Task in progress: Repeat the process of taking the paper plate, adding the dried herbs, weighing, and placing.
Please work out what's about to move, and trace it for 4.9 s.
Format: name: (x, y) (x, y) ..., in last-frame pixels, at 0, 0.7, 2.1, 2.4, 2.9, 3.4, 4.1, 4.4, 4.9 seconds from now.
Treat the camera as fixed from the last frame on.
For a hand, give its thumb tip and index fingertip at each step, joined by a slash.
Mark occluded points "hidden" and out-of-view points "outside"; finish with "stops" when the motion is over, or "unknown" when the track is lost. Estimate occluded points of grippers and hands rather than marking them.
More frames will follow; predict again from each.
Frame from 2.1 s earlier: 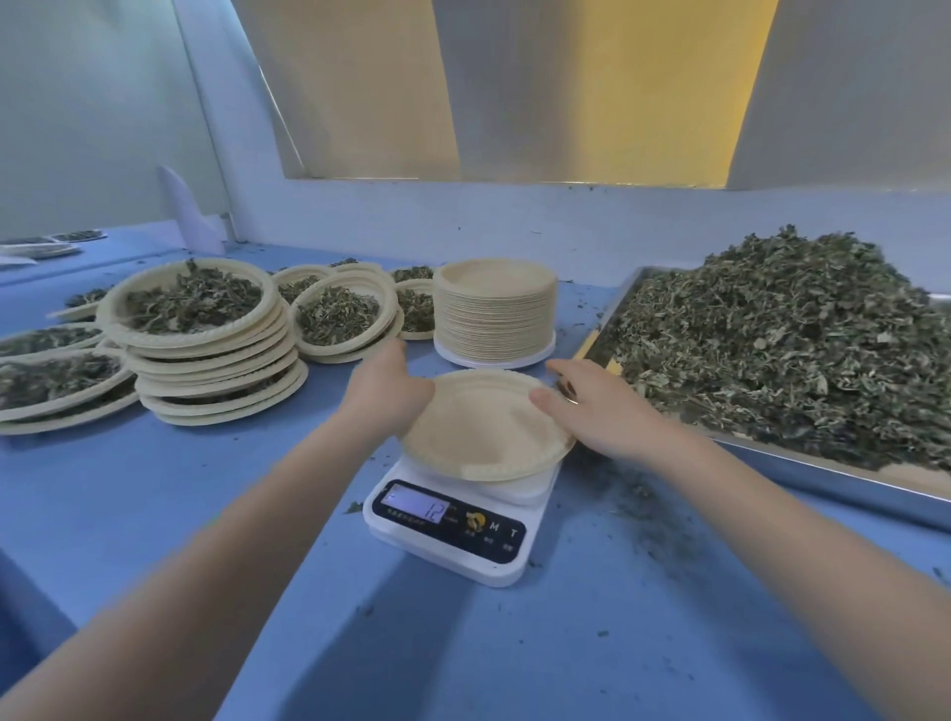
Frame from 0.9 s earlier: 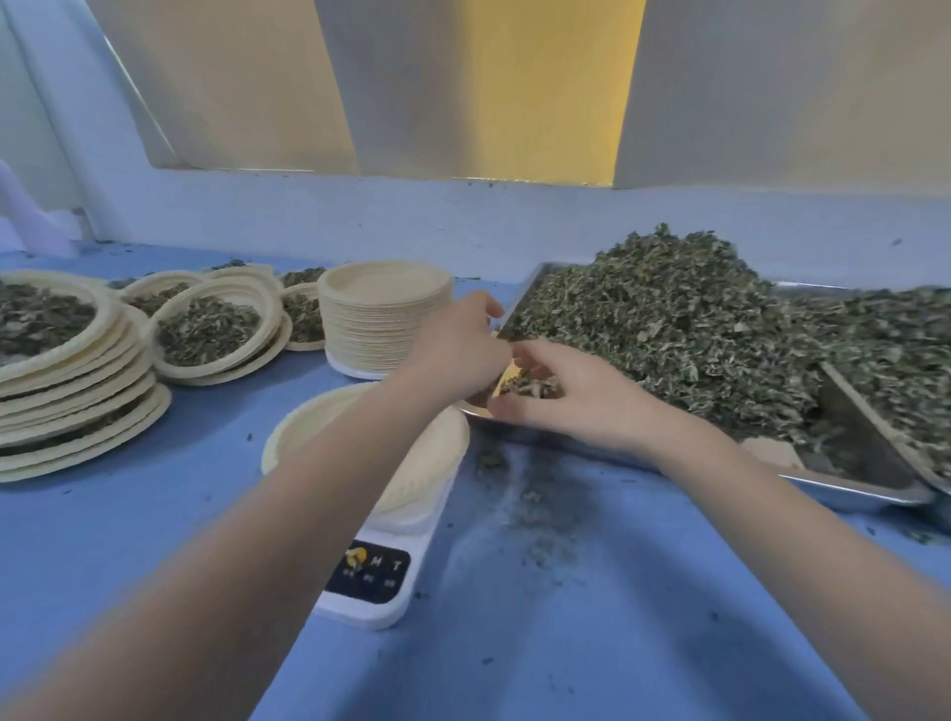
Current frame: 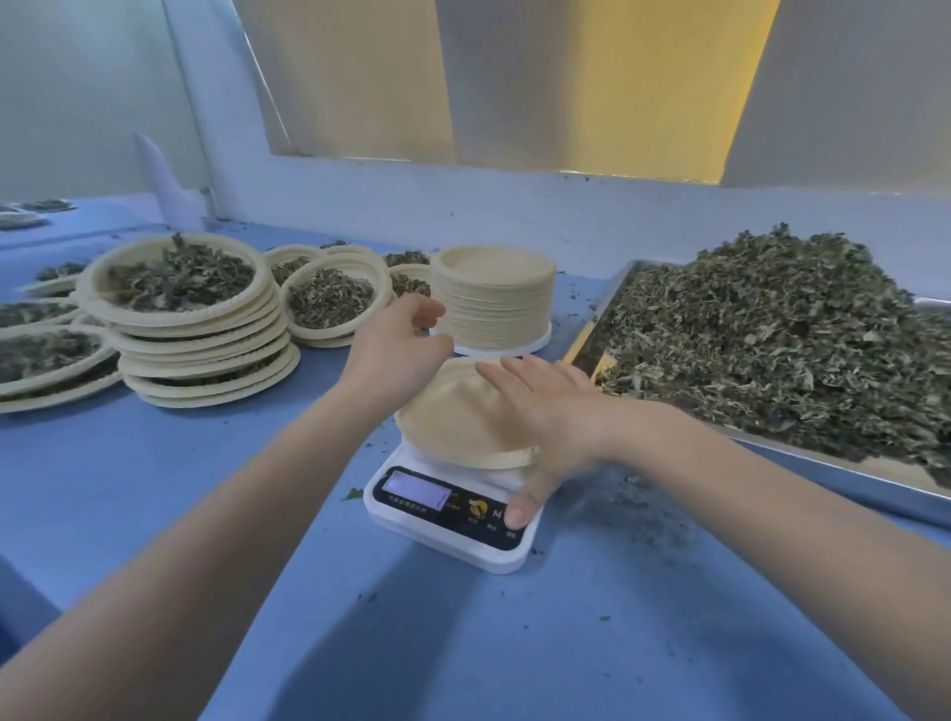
handful of dried herbs: hidden hidden (661, 366) (651, 373) (673, 313) (519, 315) (491, 412) stops
left hand: (442, 337)/(446, 302) (555, 350)/(566, 321) (659, 376)/(658, 317) (648, 392)/(648, 364) (678, 340)/(683, 315) (521, 345)/(534, 320) (420, 350)/(455, 323) (442, 343)/(475, 324) (452, 342)/(478, 321)
right hand: (502, 522)/(473, 359) (541, 392)/(534, 321) (697, 390)/(662, 331) (668, 392)/(644, 355) (688, 345)/(680, 314) (531, 347)/(525, 324) (470, 357)/(469, 359) (486, 339)/(483, 343) (457, 404)/(450, 364)

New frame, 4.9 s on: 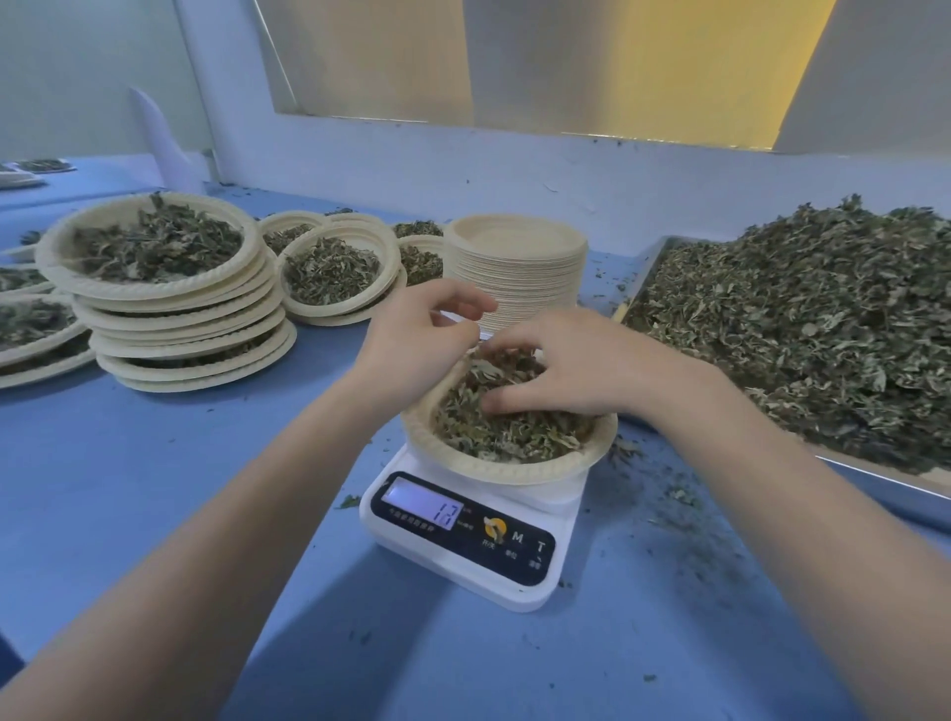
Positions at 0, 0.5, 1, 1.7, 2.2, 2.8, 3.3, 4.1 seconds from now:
clump of dried herbs: (513, 372) (513, 303) (526, 306) (722, 287) hidden hidden hidden hidden
left hand: (470, 329)/(502, 305) (479, 249)/(504, 236) (491, 268)/(529, 271) (658, 260)/(683, 237) (616, 262)/(649, 249) (481, 292)/(505, 297) (481, 312)/(514, 312) (492, 312)/(518, 306)
right hand: (474, 404)/(466, 355) (502, 294)/(485, 275) (508, 296)/(491, 279) (693, 308)/(692, 277) (666, 275)/(646, 272) (520, 293)/(516, 288) (511, 321)/(509, 317) (625, 381)/(626, 378)

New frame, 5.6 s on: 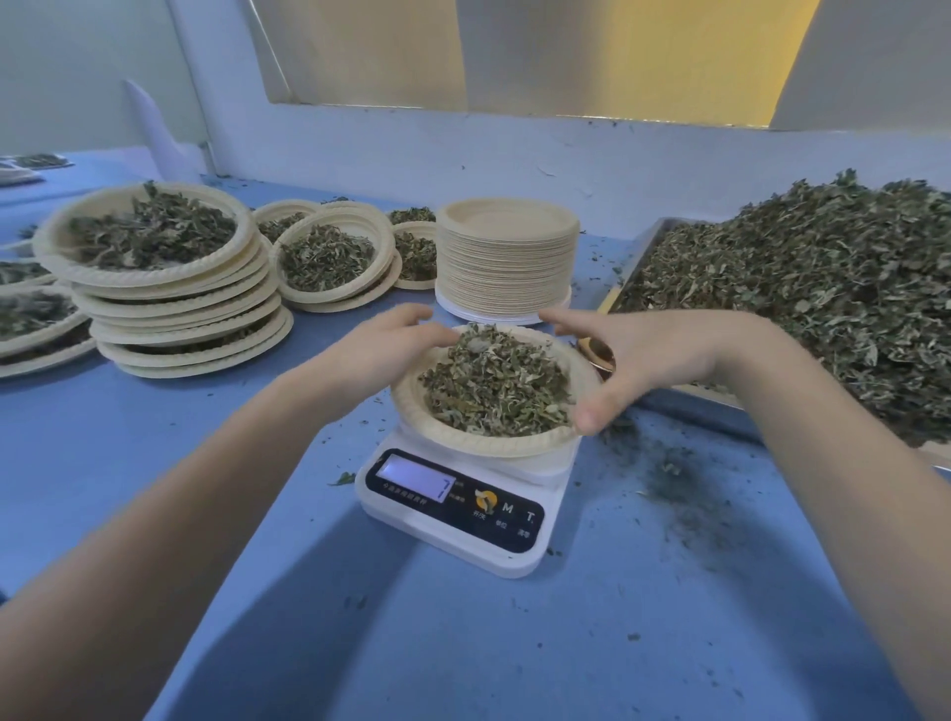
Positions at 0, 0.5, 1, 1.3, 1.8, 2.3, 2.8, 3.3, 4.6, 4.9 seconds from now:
beige paper plate: (496, 389) (434, 302) (187, 173) (253, 155) (335, 237) (345, 231) (328, 236) stops
beige paper plate: (508, 220) (508, 220) (508, 220) (508, 220) (508, 220) (508, 220) (508, 220) (511, 217) (490, 386) (494, 393)
handful of dried herbs: (496, 384) (430, 295) (175, 158) (241, 141) (330, 229) (338, 220) (322, 230) stops
left hand: (460, 332)/(446, 308) (385, 245)/(395, 243) (121, 114)/(122, 111) (196, 109)/(204, 123) (310, 185)/(303, 194) (312, 172)/(287, 163) (348, 159)/(332, 157) (467, 215)/(460, 209) (386, 373)/(398, 375) (421, 366)/(404, 325)
right hand: (569, 430)/(528, 311) (494, 366)/(456, 220) (219, 202)/(207, 103) (283, 175)/(259, 103) (360, 261)/(339, 186) (375, 247)/(363, 182) (383, 242)/(373, 157) (533, 228)/(551, 212) (555, 375)/(574, 383) (558, 375)/(581, 373)

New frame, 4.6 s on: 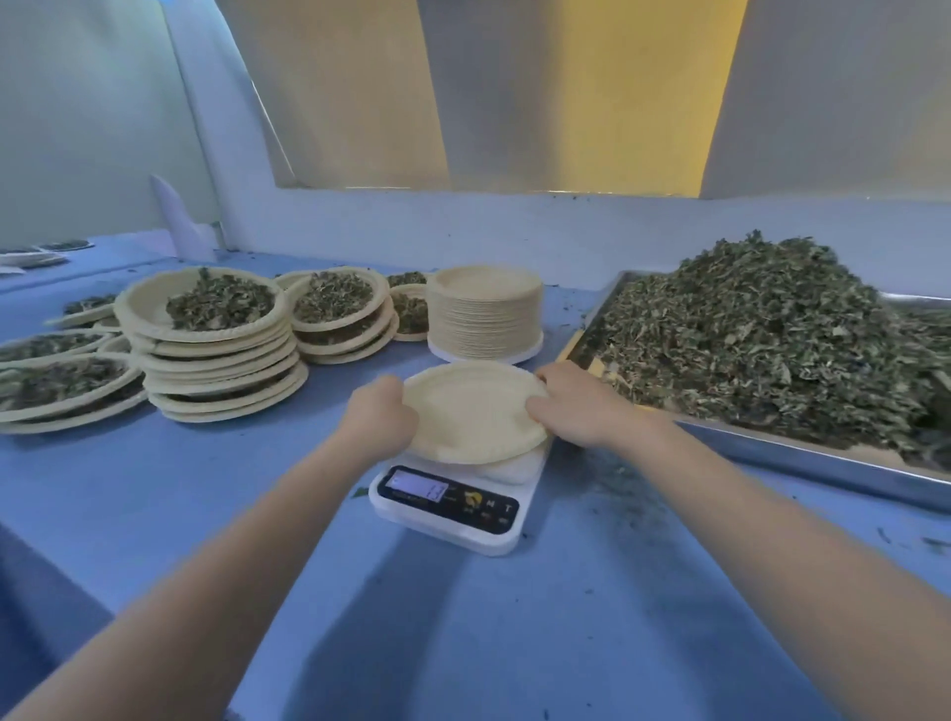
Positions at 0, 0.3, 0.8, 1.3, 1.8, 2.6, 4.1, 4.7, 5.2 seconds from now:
handful of dried herbs: hidden hidden hidden hidden (665, 394) (662, 382) (483, 399) (483, 414) (483, 414)
left hand: (391, 408)/(401, 410) (419, 401)/(404, 370) (430, 374)/(423, 351) (505, 350)/(496, 323) (637, 409)/(617, 387) (643, 400)/(651, 339) (463, 363)/(464, 312) (425, 341)/(430, 325) (421, 335)/(426, 320)
right hand: (527, 404)/(542, 409) (530, 404)/(546, 400) (511, 373)/(526, 345) (535, 354)/(542, 335) (687, 399)/(704, 373) (704, 395)/(653, 337) (489, 369)/(476, 331) (468, 345)/(456, 356) (455, 388)/(453, 369)

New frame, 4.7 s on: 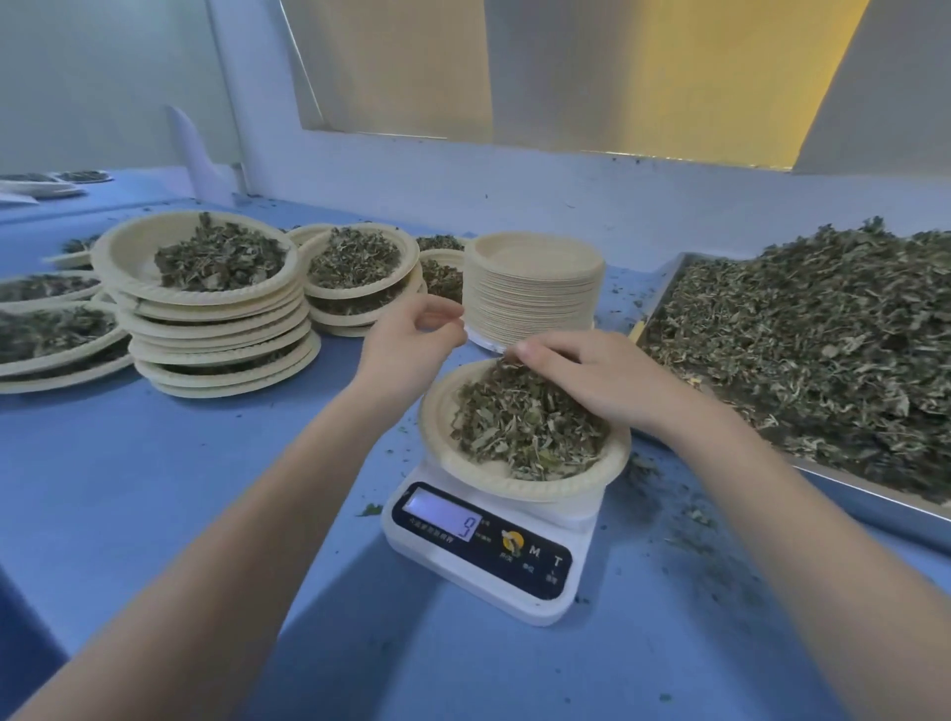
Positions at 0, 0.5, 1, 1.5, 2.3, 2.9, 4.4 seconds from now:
pinch of dried herbs: hidden (527, 375) (620, 299) hidden hidden hidden hidden
pinch of dried herbs: hidden hidden hidden hidden hidden (505, 384) (629, 344)
left hand: (462, 325)/(469, 306) (458, 318)/(465, 300) (454, 334)/(464, 320) (472, 354)/(480, 335) (464, 359)/(476, 341) stops
right hand: (517, 338)/(498, 347) (494, 388)/(492, 361) (601, 282)/(589, 277) (551, 321)/(550, 324) (509, 354)/(513, 340) (502, 383)/(491, 380) (629, 329)/(623, 319)

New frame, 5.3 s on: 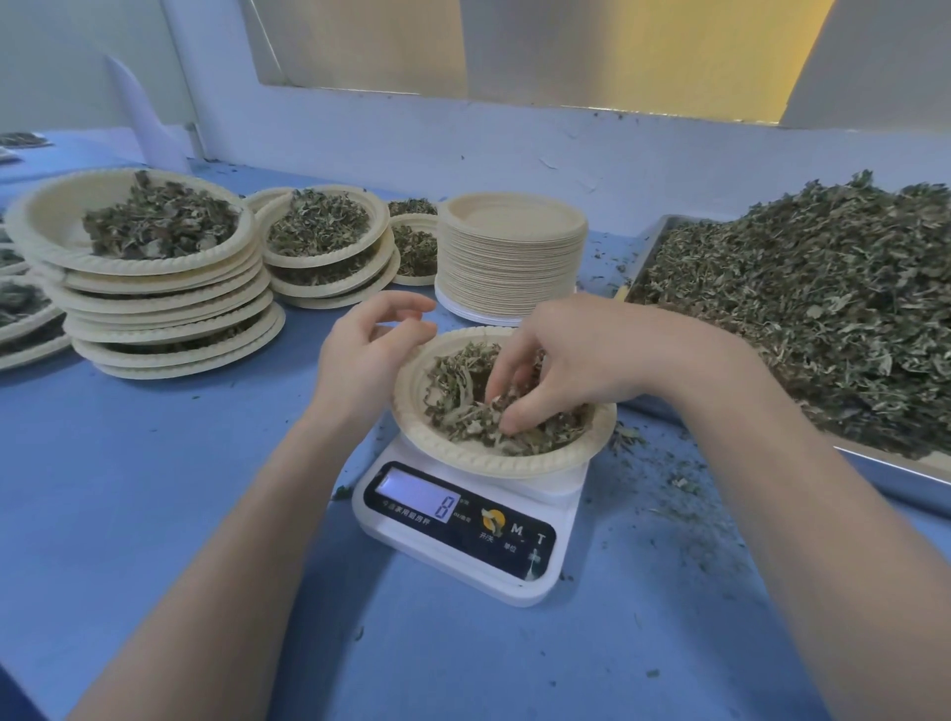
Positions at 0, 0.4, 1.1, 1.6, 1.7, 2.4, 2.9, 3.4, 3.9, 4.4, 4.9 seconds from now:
pinch of dried herbs: (508, 404) (521, 317) hidden hidden hidden hidden hidden hidden hidden hidden hidden
pinch of dried herbs: hidden hidden hidden hidden hidden (623, 354) (609, 283) hidden hidden hidden hidden
pinch of dried herbs: hidden hidden hidden hidden hidden hidden hidden hidden hidden (620, 358) (603, 297)
right hand: (484, 432)/(475, 407) (516, 309)/(514, 297) (606, 324)/(596, 281) (499, 318)/(488, 316) (472, 342)/(466, 334) (614, 367)/(626, 357) (597, 288)/(600, 286) (550, 316)/(527, 298) (591, 320)/(578, 312) (616, 373)/(630, 360) (588, 294)/(590, 286)

